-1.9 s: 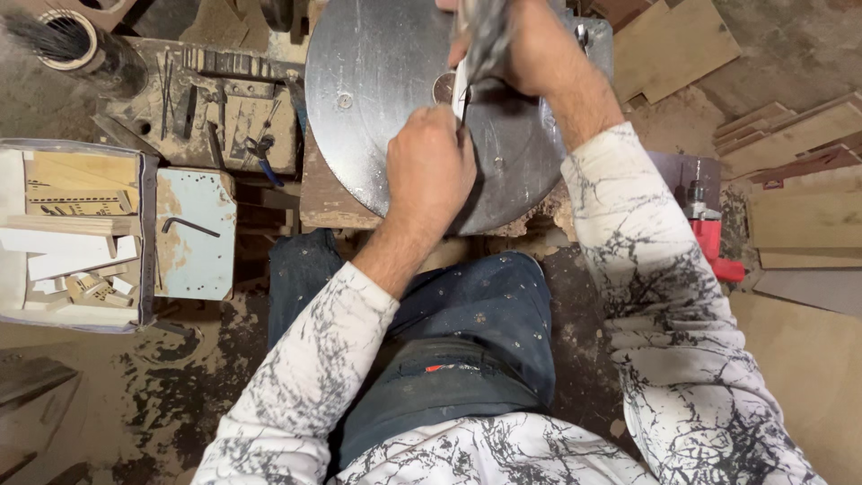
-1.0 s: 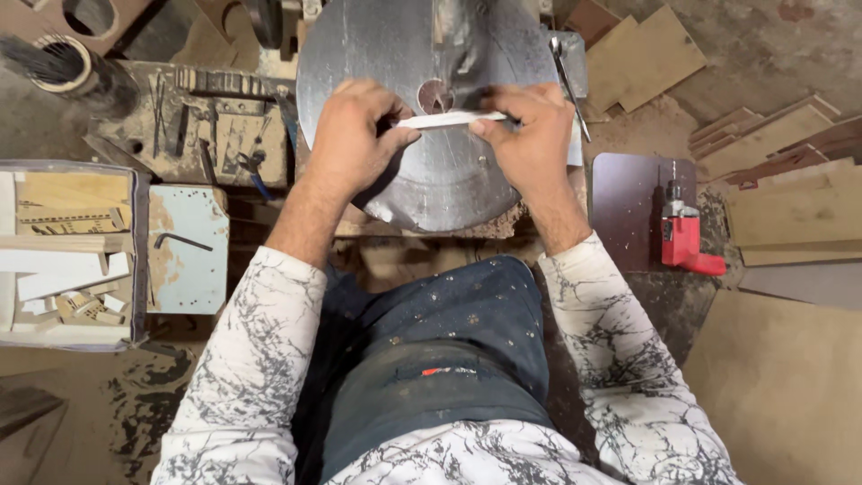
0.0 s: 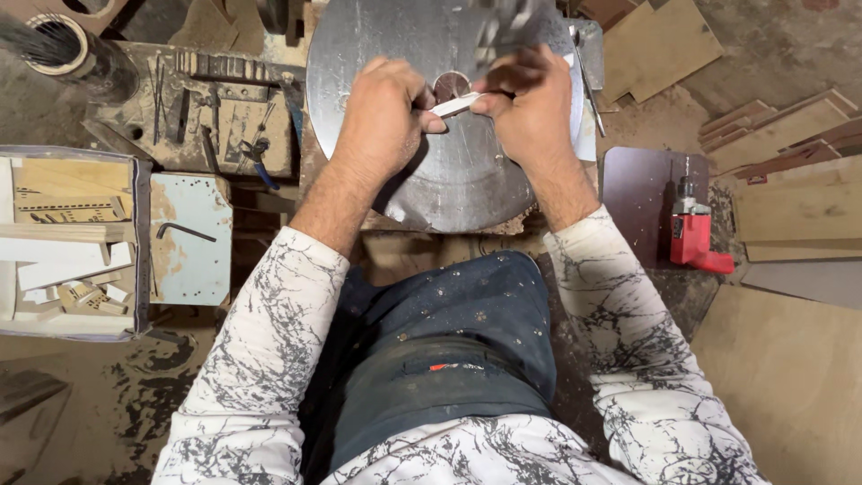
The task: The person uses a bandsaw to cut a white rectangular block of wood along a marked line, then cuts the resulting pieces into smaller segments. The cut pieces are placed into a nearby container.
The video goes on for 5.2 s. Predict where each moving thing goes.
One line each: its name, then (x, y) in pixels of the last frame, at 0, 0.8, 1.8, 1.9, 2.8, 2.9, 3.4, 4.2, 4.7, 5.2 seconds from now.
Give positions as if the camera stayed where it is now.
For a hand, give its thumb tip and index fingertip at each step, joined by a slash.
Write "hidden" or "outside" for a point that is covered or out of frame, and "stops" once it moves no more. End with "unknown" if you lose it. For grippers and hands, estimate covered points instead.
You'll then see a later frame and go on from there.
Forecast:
white wooden strip: (469, 100) (470, 71) (472, 54) (472, 56) (470, 72) (475, 73) (472, 101) (278, 235) (20, 303) (41, 294)
left hand: (449, 127)/(418, 108) (481, 126)/(451, 128) (481, 112)/(454, 116) (479, 111)/(452, 116) (471, 124)/(445, 131) (469, 123)/(445, 127) (438, 110)/(429, 101) (311, 218)/(297, 210) (134, 268)/(129, 272) (248, 225)/(243, 223)
right hand: (469, 103)/(481, 89) (464, 51)/(460, 24) (474, 52)/(466, 40) (481, 14)/(469, 18) (464, 64)/(454, 48) (469, 69)/(468, 18) (476, 102)/(487, 92) (477, 170)/(494, 142) (504, 148)/(509, 141) (496, 147)/(500, 142)

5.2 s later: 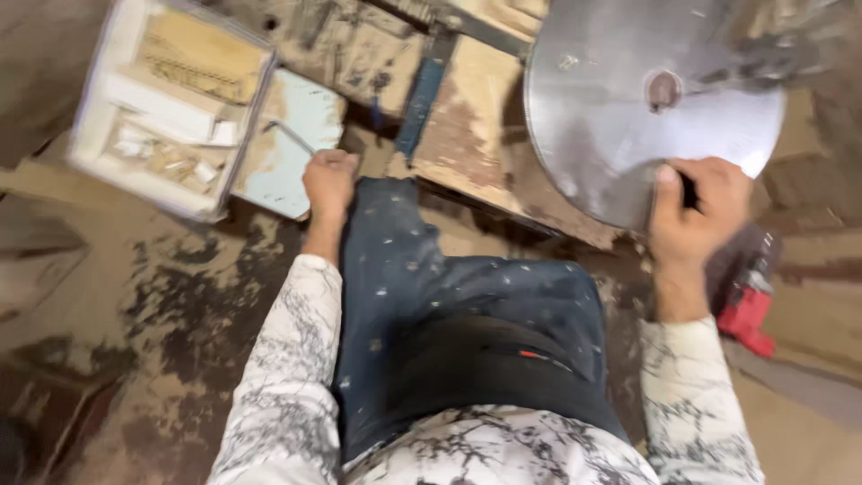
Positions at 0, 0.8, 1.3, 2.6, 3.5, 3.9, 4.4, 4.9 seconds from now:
white wooden strip: (496, 133) (496, 133) (622, 135) (610, 117) (605, 133) (627, 144) (644, 163) (643, 158)
left hand: (352, 156)/(347, 152) (492, 171)/(491, 182) (580, 202)/(571, 207) (611, 126)/(606, 114) (608, 127)/(606, 121) (619, 138)/(624, 124) (640, 150)/(638, 131) (642, 143)/(639, 130)
right hand: (664, 177)/(671, 173) (668, 183)/(678, 176) (597, 245)/(631, 204) (633, 127)/(648, 125) (641, 119)/(662, 107) (663, 112)/(692, 87) (658, 107)/(666, 90) (655, 98)/(670, 70)

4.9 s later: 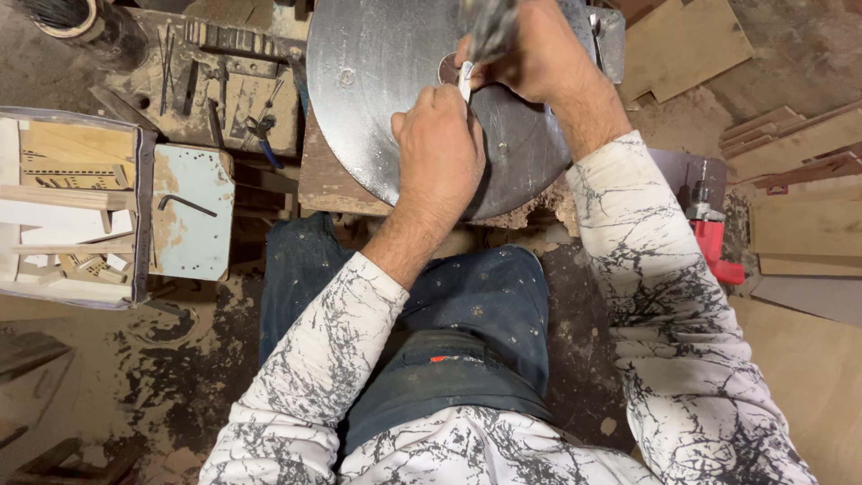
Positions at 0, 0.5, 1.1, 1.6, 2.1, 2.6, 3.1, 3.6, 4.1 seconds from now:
white wooden strip: (454, 143) (457, 141) (455, 133) (442, 155) (399, 126) (403, 112) (408, 98) (412, 107) (440, 121)
left hand: (471, 122)/(460, 111) (470, 118)/(461, 109) (469, 109)/(460, 103) (465, 127)/(454, 122) (435, 117)/(426, 113) (425, 122)/(411, 106) (434, 115)/(414, 99) (440, 115)/(425, 105) (456, 116)/(440, 115)
right hand: (471, 73)/(467, 43) (474, 68)/(478, 33) (470, 57)/(470, 38) (470, 79)/(467, 60) (456, 103)/(471, 76) (465, 129)/(488, 92) (464, 107)/(478, 86) (472, 98)/(483, 72) (471, 66)/(476, 25)

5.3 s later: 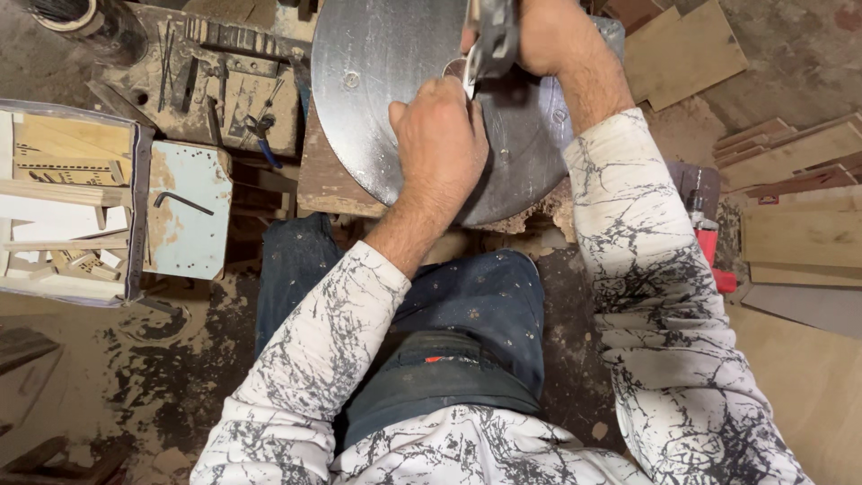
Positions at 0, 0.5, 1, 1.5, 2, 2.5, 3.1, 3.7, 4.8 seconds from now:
white wooden strip: (463, 110) (464, 108) (457, 123) (437, 117) (434, 106) (441, 103) (466, 108) (473, 99) (470, 89)
left hand: (475, 104)/(463, 107) (477, 101)/(463, 98) (467, 122)/(448, 125) (430, 135)/(409, 112) (435, 121)/(417, 105) (435, 118)/(425, 108) (466, 135)/(451, 135) (477, 125)/(461, 132) (473, 117)/(460, 122)
right hand: (480, 34)/(470, 35) (494, 15)/(480, 28) (482, 76)/(492, 18) (500, 126)/(515, 101) (475, 116)/(486, 94) (483, 96)/(500, 76) (486, 46)/(488, 23) (480, 51)/(478, 48) (495, 16)/(477, 17)

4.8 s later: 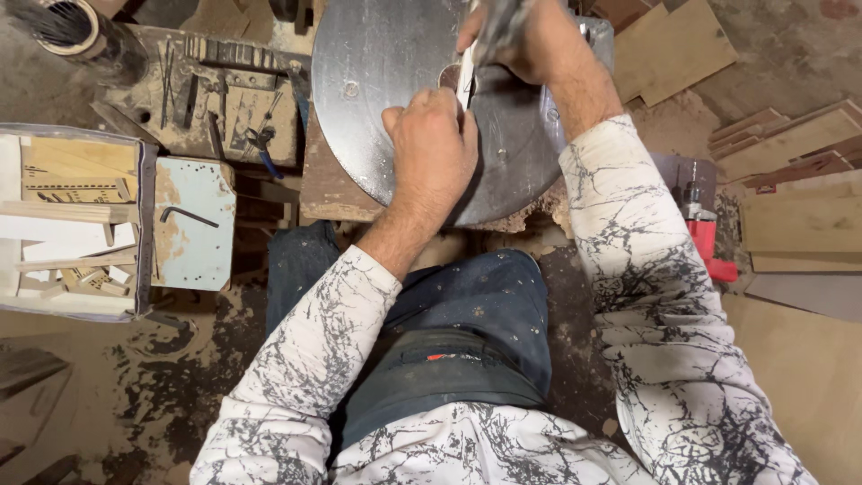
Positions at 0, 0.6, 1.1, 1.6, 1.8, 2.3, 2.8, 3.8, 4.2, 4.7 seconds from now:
white wooden strip: (465, 89) (438, 110) (450, 108) (451, 106) (459, 101) (462, 90) (464, 79) (466, 68) (462, 82) (465, 120)
left hand: (468, 115)/(456, 121) (436, 126)/(421, 111) (439, 123)/(423, 107) (445, 126)/(416, 112) (450, 132)/(418, 117) (478, 132)/(442, 133) (482, 127)/(448, 128) (484, 115)/(449, 119) (470, 125)/(441, 133) (444, 132)/(420, 119)
right hand: (486, 19)/(469, 20) (479, 114)/(488, 94) (466, 125)/(484, 99) (469, 102)/(481, 86) (472, 97)/(480, 80) (468, 65)/(459, 26) (474, 58)/(454, 23) (478, 47)/(463, 19) (465, 71)/(465, 38) (475, 136)/(491, 107)

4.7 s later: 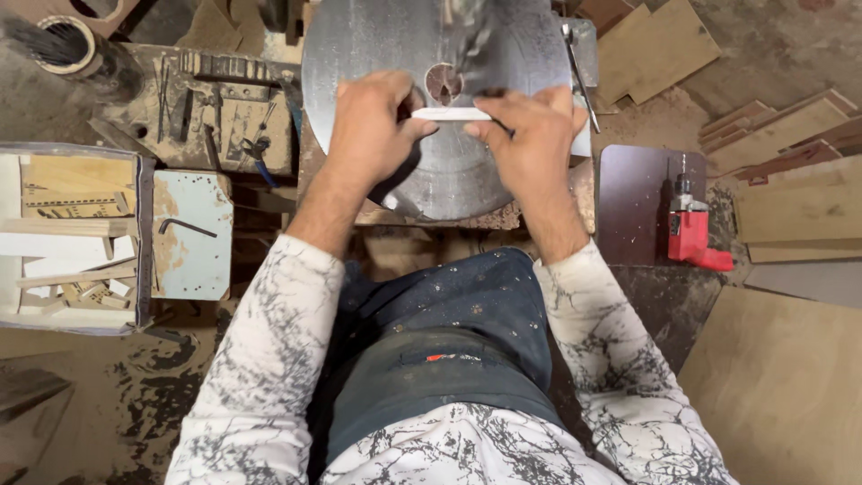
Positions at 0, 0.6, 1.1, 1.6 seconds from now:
white wooden strip: (455, 113) (441, 150) (349, 196) (222, 217)
left hand: (436, 126)/(412, 114) (423, 170)/(413, 139) (331, 230)/(319, 220) (238, 227)/(247, 237)
right hand: (466, 129)/(481, 100) (569, 155)/(587, 137) (576, 180)/(599, 125) (656, 245)/(672, 237)

